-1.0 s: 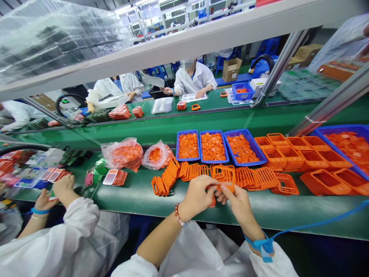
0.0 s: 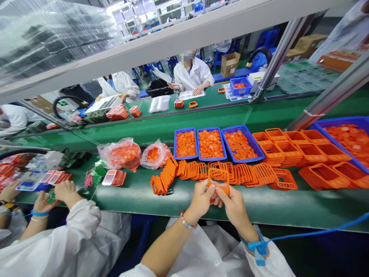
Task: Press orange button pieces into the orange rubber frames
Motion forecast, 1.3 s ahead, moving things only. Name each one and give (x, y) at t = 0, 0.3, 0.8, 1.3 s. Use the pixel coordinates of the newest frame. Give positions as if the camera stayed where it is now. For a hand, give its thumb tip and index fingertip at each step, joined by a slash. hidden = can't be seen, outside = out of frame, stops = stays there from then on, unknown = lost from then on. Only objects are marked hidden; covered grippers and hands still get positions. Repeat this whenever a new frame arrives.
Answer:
orange rubber frame: (219, 181) (216, 180) (208, 187) (205, 191)
left hand: (217, 185)/(219, 188) (214, 185)/(215, 188) (209, 195)/(211, 199) (194, 202)/(198, 206)
right hand: (216, 187)/(211, 188) (214, 187)/(214, 187) (216, 193)/(214, 191) (209, 206)/(203, 204)

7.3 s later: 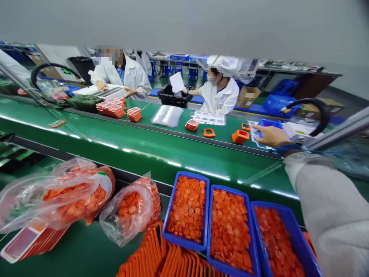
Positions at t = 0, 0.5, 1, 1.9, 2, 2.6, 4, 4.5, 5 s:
right hand: (253, 137)/(257, 127) (306, 255)/(285, 224) outside outside outside outside outside outside outside

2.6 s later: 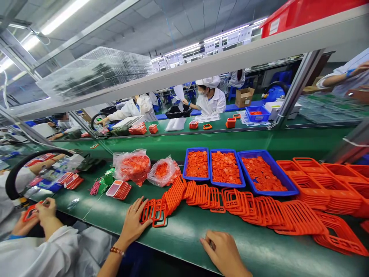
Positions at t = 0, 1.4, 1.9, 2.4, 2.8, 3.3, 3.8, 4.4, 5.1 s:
orange rubber frame: (146, 211) (146, 211) (146, 211) (146, 211) (146, 211) (146, 211) (134, 215) (129, 220) (214, 247)
left hand: (151, 218)/(147, 200) (143, 212)/(143, 202) (144, 212)/(143, 203) (141, 211)/(142, 204) (141, 211)/(141, 204) (140, 212)/(141, 204) (135, 216)/(136, 208) (131, 221)/(134, 211) outside/(218, 232)
right hand: (202, 238)/(209, 250) (203, 240)/(211, 253) (204, 240)/(211, 253) (205, 240)/(211, 253) (205, 240)/(212, 254) (204, 239)/(212, 254) (204, 240)/(212, 254) (205, 240)/(213, 254) (211, 235)/(209, 244)

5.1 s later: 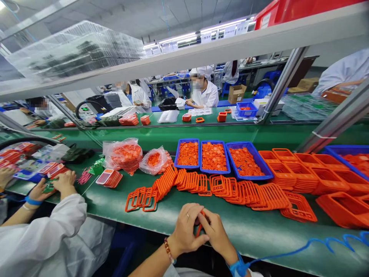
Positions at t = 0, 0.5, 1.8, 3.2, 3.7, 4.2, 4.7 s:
orange rubber frame: (200, 223) (199, 217) (196, 207) (196, 210) (194, 205) (191, 205) (190, 192)
left hand: (210, 243)/(203, 209) (197, 215)/(197, 202) (188, 202)/(189, 201) (200, 213)/(203, 209) (195, 209)/(201, 210) (196, 209)/(199, 209) (192, 193)/(198, 195)
right hand: (197, 213)/(195, 221) (204, 208)/(198, 212) (204, 211)/(201, 212) (212, 216)/(206, 214) (247, 164)/(248, 164) (246, 164)/(244, 161) (204, 191)/(200, 190)

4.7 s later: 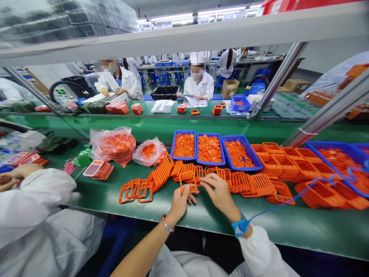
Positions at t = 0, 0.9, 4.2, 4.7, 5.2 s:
orange rubber frame: (189, 183) (188, 187) hidden hidden (224, 139)
left hand: (190, 184)/(195, 186) (189, 188)/(195, 195) (193, 154)/(197, 152) (212, 144)/(212, 147) (212, 142)/(211, 147)
right hand: (202, 182)/(198, 181) (197, 197)/(191, 194) unknown

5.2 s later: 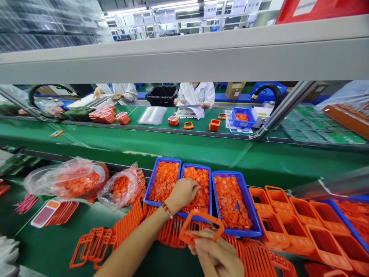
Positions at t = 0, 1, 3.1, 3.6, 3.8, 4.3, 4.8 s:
orange rubber frame: (201, 229) (204, 196) hidden (184, 216) (196, 216) (200, 221) (192, 220)
left hand: (199, 187)/(197, 191) (190, 204)/(192, 205) (177, 228)/(176, 230) (180, 258)/(180, 254) (182, 246)/(183, 237) (197, 235)/(195, 226) (193, 225)/(194, 218)
right hand: (198, 244)/(194, 245) (203, 207)/(198, 203) unknown

